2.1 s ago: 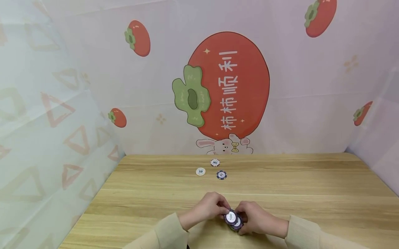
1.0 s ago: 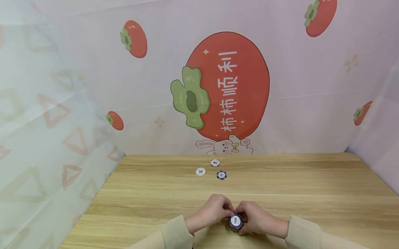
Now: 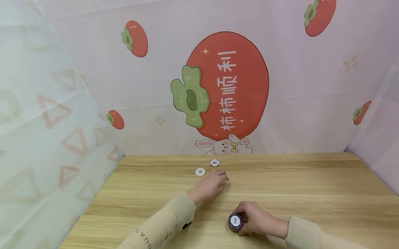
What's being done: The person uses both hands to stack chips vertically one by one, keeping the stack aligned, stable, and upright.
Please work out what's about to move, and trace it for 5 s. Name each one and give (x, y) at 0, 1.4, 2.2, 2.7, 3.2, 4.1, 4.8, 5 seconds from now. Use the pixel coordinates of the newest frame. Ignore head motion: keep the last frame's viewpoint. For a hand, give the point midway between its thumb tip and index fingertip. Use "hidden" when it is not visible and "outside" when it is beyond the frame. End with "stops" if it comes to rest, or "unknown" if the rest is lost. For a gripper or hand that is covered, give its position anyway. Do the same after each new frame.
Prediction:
blue 10 poker chip: hidden (220, 180) (221, 187) (223, 197) (223, 205) (229, 216) (234, 219) (235, 220)
left hand: (224, 184) (218, 179) (219, 187) (222, 197) (223, 204) (225, 213) (230, 217) (230, 217)

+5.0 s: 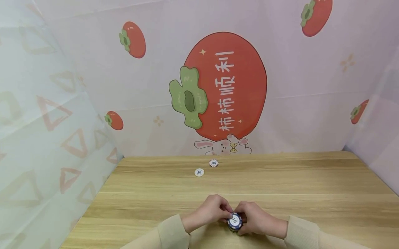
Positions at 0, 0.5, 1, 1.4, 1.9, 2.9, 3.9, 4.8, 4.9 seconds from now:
cream 50 poker chip: (199, 172) (199, 172) (199, 172) (199, 172) (200, 173) (202, 173) (206, 183) (224, 203) (226, 205)
left hand: (230, 218) (230, 213) (223, 196) (213, 182) (203, 173) (199, 173) (206, 181) (223, 198) (225, 200)

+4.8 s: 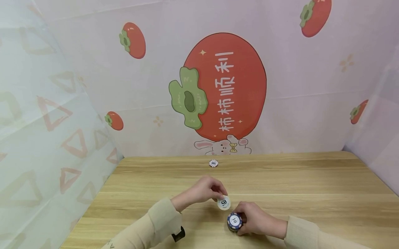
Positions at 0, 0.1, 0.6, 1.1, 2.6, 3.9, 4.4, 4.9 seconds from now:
cream 50 poker chip: (224, 203) (226, 205) (231, 215) (233, 218) stops
left hand: (223, 198) (224, 200) (229, 211) (231, 213) (228, 196) (215, 167) (214, 169) (209, 169)

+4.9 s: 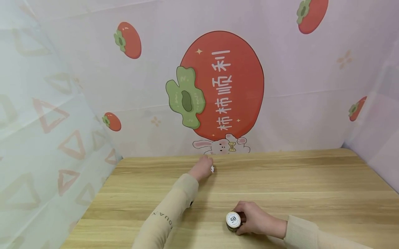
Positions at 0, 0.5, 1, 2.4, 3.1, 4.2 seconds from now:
white 500 poker chip: (212, 169) (212, 172) (215, 179) (228, 211) (232, 218) (233, 219)
left hand: (208, 169) (209, 169) (214, 178) (227, 207) (229, 213) (230, 215)

